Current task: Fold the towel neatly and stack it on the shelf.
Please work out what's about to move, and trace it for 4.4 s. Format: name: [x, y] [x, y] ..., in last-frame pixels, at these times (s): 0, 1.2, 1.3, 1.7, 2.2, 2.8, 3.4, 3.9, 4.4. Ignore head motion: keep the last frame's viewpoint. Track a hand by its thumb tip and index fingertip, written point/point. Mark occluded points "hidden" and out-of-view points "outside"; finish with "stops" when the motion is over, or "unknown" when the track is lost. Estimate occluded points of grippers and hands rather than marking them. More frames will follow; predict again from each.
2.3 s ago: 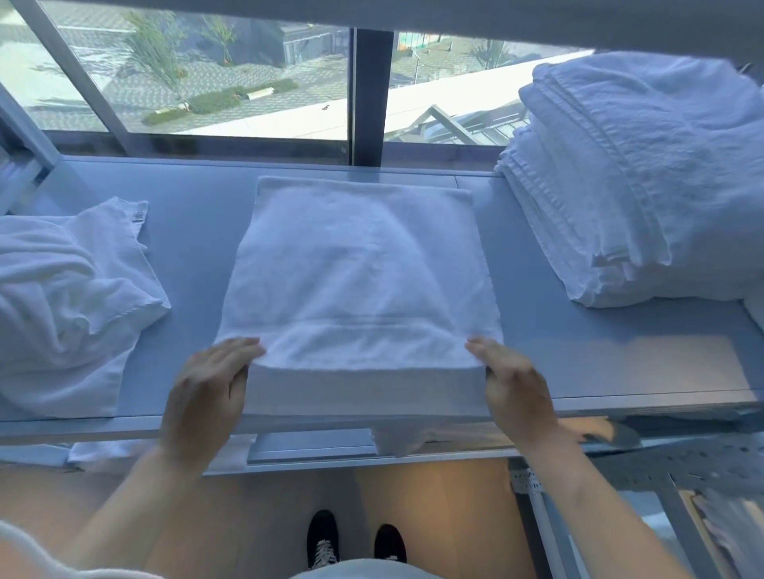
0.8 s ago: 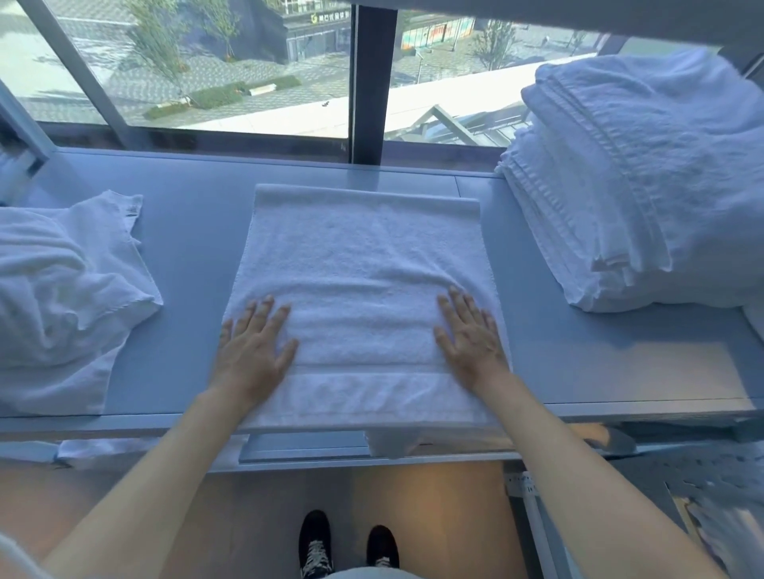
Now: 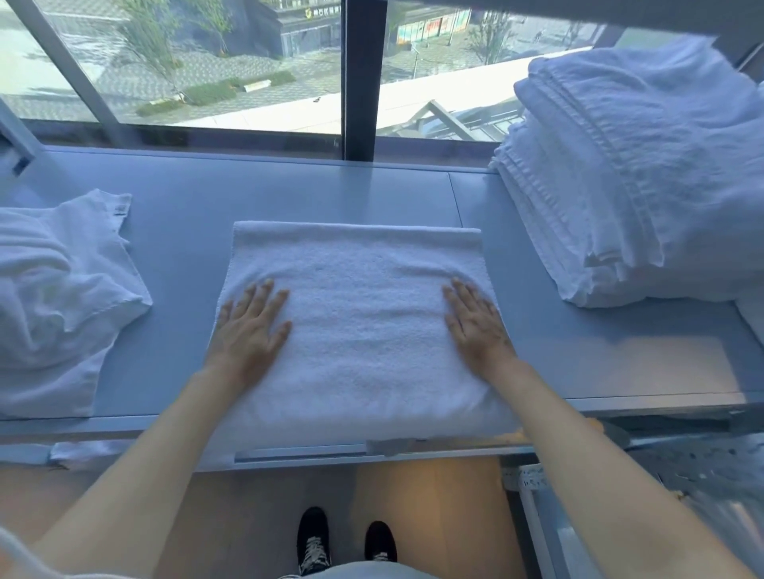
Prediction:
white hand towel: [361, 332] [369, 371] [370, 371] [362, 401] outside [319, 546] [382, 392] [354, 335] [342, 352]
left hand: [284, 323]/[280, 289] [289, 431]/[281, 377] [286, 433]/[282, 379] [228, 456]/[256, 427] outside [139, 521]/[144, 513] [223, 354]/[250, 334] [272, 324]/[287, 298] [313, 428]/[322, 378]
right hand: [451, 315]/[449, 286] [465, 419]/[464, 367] [466, 419]/[465, 369] [484, 420]/[469, 401] [378, 529]/[337, 515] [520, 532]/[489, 504] [517, 335]/[495, 323] [436, 337]/[428, 309] [384, 421]/[374, 372]

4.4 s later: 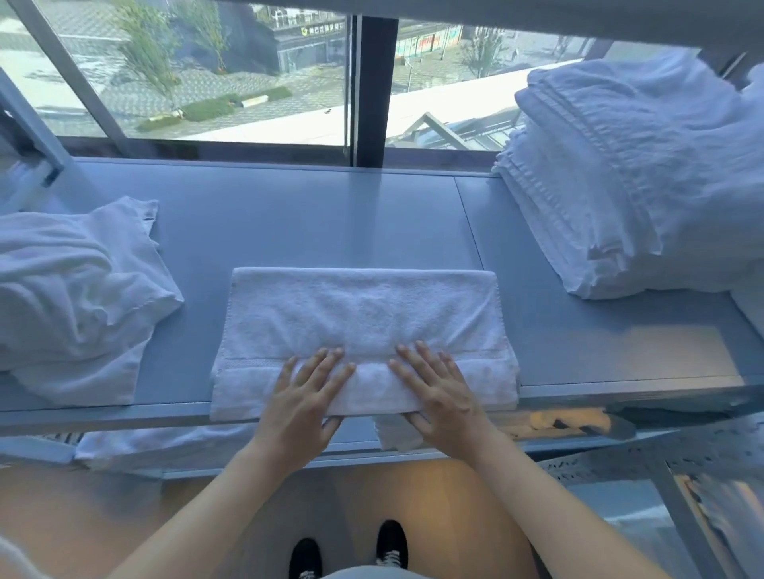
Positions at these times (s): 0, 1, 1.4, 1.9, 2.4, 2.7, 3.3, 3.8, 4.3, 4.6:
white hand towel: [364, 341] [365, 311] [363, 331] [363, 328] [362, 336] [354, 342] [365, 350] [361, 366] [361, 383] [393, 411]
left hand: [340, 412]/[347, 366] [214, 258]/[244, 228] [230, 398]/[262, 363] [331, 329]/[332, 297] [299, 342]/[289, 306] [307, 371]/[292, 340] [331, 376]/[331, 335] [334, 425]/[330, 365] [325, 427]/[324, 404] [362, 457]/[361, 443]
right hand: [405, 406]/[395, 360] [509, 258]/[485, 237] [510, 380]/[474, 351] [385, 325]/[389, 293] [396, 310]/[414, 282] [357, 329]/[382, 296] [379, 358]/[382, 321] [387, 416]/[382, 349] [408, 421]/[396, 384] [475, 439]/[447, 422]

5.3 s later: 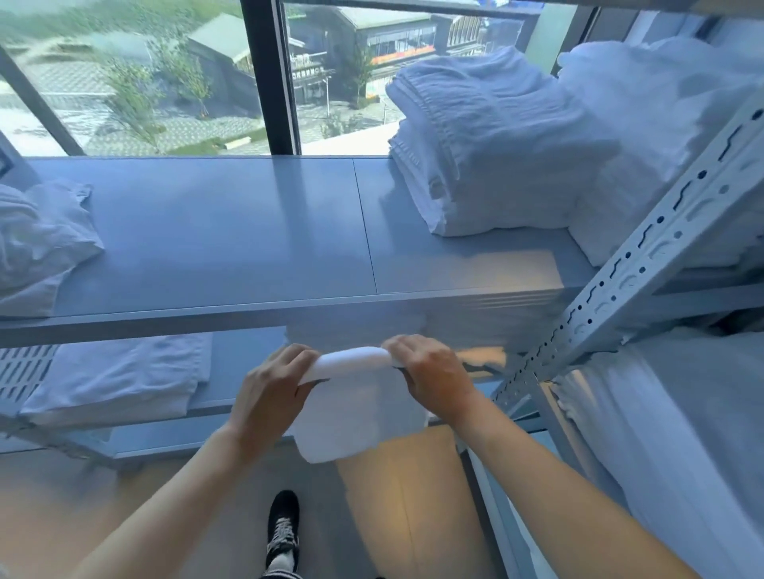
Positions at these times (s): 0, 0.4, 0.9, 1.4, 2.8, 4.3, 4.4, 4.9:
white hand towel: [356, 396] [305, 320] [301, 284] [309, 284] [313, 265] [385, 240] [388, 239] [405, 235]
left hand: [317, 374]/[314, 365] [240, 305]/[243, 284] [200, 243]/[207, 222] [233, 271]/[254, 251] [247, 286]/[267, 278] [361, 250]/[364, 231] [364, 251]/[366, 231] [257, 236]/[259, 215]
right hand: [408, 364]/[389, 349] [335, 278]/[321, 272] [319, 216]/[301, 203] [293, 266]/[284, 246] [346, 291]/[333, 280] [382, 229]/[384, 209] [384, 229]/[385, 209] [298, 221]/[304, 199]

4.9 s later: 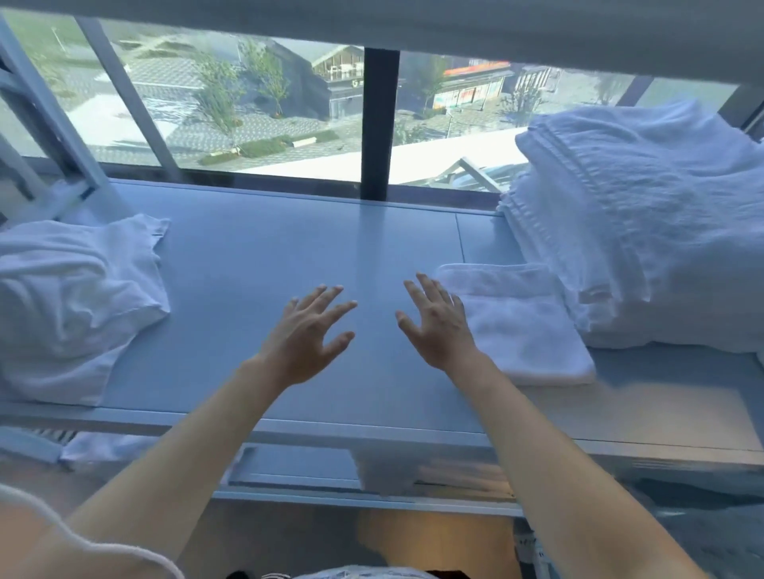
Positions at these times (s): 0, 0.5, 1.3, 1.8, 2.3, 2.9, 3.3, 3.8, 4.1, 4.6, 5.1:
white hand towel: [60, 296] [60, 296] [59, 304] [137, 220] [294, 324] [274, 381] [282, 407] [283, 327] [307, 363] [291, 396] [281, 394]
left hand: [350, 333]/[353, 302] [49, 325]/[42, 282] outside [18, 208]/[0, 193] [242, 334]/[243, 320] [221, 337]/[218, 350] [221, 339]/[222, 330] [172, 224]/[173, 220] [233, 315]/[233, 288] [231, 339]/[233, 310] [199, 310]/[191, 310]
right hand: [400, 313]/[409, 282] [129, 312]/[147, 270] [23, 290]/[8, 275] [99, 185]/[87, 194] [307, 330]/[306, 331] [271, 353]/[270, 326] [293, 345]/[312, 332] [324, 248]/[306, 229] [307, 311]/[318, 273] [306, 369]/[300, 325] [334, 324]/[331, 322]

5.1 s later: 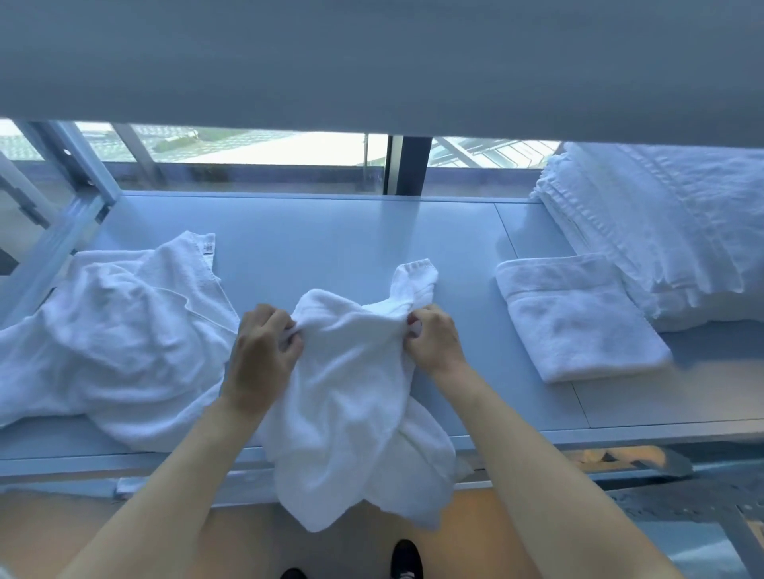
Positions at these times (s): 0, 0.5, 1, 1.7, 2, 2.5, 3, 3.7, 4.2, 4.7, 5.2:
white hand towel: [356, 406] [329, 371] [336, 409] [366, 378] [368, 411] [373, 419] [355, 421] [362, 431] [368, 415] [368, 414] [371, 452]
left hand: [290, 338]/[286, 339] [227, 285]/[227, 294] [273, 383]/[272, 369] [259, 301]/[280, 282] [323, 383]/[327, 353] [314, 425]/[307, 385] [330, 399]/[320, 361] [311, 423]/[309, 380] [322, 389]/[314, 350] [327, 392]/[317, 354] [333, 463]/[315, 427]
right hand: [416, 335]/[410, 333] [451, 286]/[440, 267] [398, 374]/[389, 339] [497, 300]/[477, 273] [404, 366]/[402, 334] [464, 400]/[465, 372] [444, 379]/[429, 355] [482, 425]/[487, 386] [439, 375]/[459, 343] [449, 379]/[465, 347] [467, 445]/[483, 409]

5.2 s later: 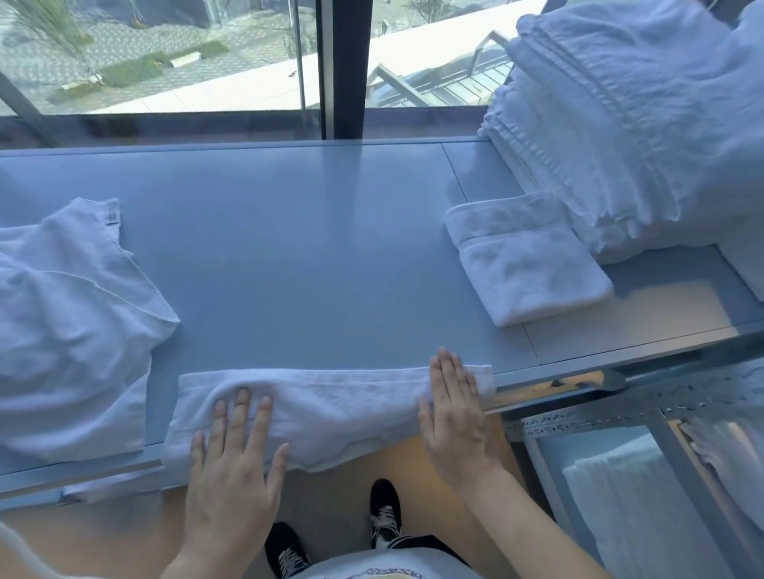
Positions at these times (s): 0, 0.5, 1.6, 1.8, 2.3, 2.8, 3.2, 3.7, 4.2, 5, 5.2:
white hand towel: [328, 420] [300, 396] [329, 367] [331, 367] [325, 342] [323, 332] [320, 341] [327, 316] [331, 318] [322, 322] [318, 321]
left hand: [286, 440]/[266, 404] [251, 363]/[231, 326] [264, 319]/[247, 287] [283, 391]/[271, 356] [272, 337]/[257, 301] [263, 296]/[248, 266] [268, 421]/[251, 378] [268, 313]/[253, 281] [273, 328]/[259, 292] [297, 404]/[292, 357] [296, 402]/[285, 354]
right hand: [425, 398]/[439, 361] [348, 330]/[350, 292] [389, 370]/[392, 325] [386, 369]/[388, 323] [372, 308]/[373, 270] [390, 330]/[391, 291] [400, 346]/[402, 306] [387, 268]/[390, 238] [397, 281]/[400, 249] [387, 349]/[386, 309] [326, 388]/[315, 347]

